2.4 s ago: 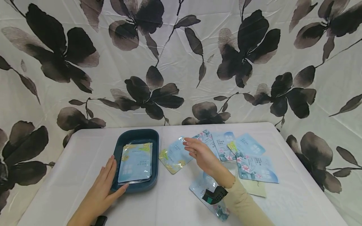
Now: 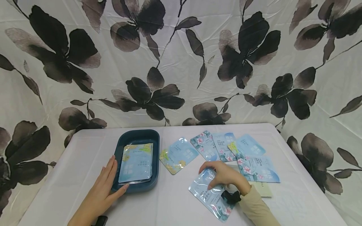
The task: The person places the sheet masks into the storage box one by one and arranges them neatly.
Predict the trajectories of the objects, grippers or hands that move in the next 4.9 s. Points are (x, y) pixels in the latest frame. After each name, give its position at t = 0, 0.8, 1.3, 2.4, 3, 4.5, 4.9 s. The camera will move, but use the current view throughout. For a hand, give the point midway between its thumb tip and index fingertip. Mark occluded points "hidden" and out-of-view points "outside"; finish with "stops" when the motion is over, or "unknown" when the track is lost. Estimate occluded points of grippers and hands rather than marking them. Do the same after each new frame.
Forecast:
blue sheet mask with pink flowers: (213, 194) (204, 190) (198, 185) (197, 184) (195, 181) (164, 156) (148, 154)
right hand: (198, 179) (196, 173) (194, 168) (192, 167) (191, 164) (167, 142) (151, 139)

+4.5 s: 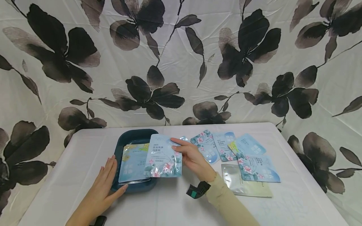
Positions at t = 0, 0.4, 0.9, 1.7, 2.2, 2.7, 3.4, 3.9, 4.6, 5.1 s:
blue sheet mask with pink flowers: (164, 156) (148, 154) (137, 154) (134, 161) stops
blue sheet mask with yellow-green pattern: (183, 140) (183, 140) (183, 140) (183, 140) (183, 140) (183, 140) (183, 140) (183, 140) (183, 140) (176, 156)
right hand: (167, 142) (151, 139) (139, 139) (140, 146) (137, 147) (135, 145) (144, 136) (160, 133) (166, 145) (169, 151)

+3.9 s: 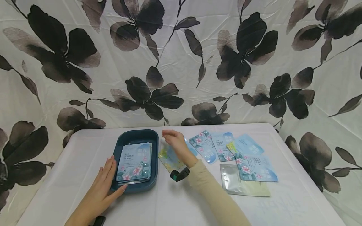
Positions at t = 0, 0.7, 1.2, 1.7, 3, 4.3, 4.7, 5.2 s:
blue sheet mask with yellow-green pattern: (174, 156) (174, 156) (176, 156) (178, 158) (182, 177) (182, 164) (180, 159) (178, 154)
right hand: (159, 133) (165, 146) (168, 151) (168, 153) (173, 171) (179, 153) (180, 149) (179, 144)

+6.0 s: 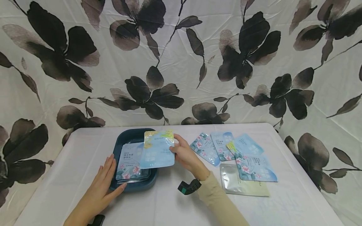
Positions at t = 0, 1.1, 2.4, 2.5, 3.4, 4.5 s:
blue sheet mask with yellow-green pattern: (158, 149) (133, 158) stops
right hand: (164, 139) (138, 148) (149, 145) (153, 143) (203, 128) (245, 145)

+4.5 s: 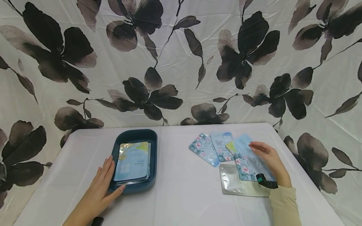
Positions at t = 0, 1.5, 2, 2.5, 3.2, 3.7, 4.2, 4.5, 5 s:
blue sheet mask with pink flowers: (255, 168) (255, 168) (256, 170) (258, 167) (249, 159) (242, 153) (232, 148) (223, 145) (205, 140)
right hand: (244, 145) (246, 160) (246, 156) (250, 152) (245, 143) (241, 140) (233, 137) (225, 135) (210, 130)

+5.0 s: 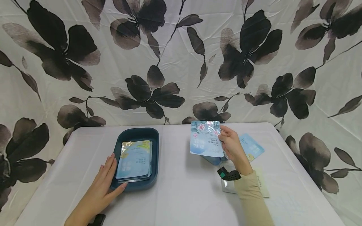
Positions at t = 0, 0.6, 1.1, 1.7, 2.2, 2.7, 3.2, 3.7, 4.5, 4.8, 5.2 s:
blue sheet mask with pink flowers: (206, 139) (186, 133) (168, 133) (144, 138) (134, 152) (133, 156) stops
pale green and silver sheet mask: (230, 185) (230, 185) (230, 185) (230, 185) (230, 185) (230, 185) (230, 185) (230, 185) (230, 185) (230, 185) (248, 189)
right hand: (212, 129) (193, 125) (175, 124) (151, 129) (141, 141) (137, 145) (142, 141) (169, 135) (223, 152) (223, 166) (223, 173)

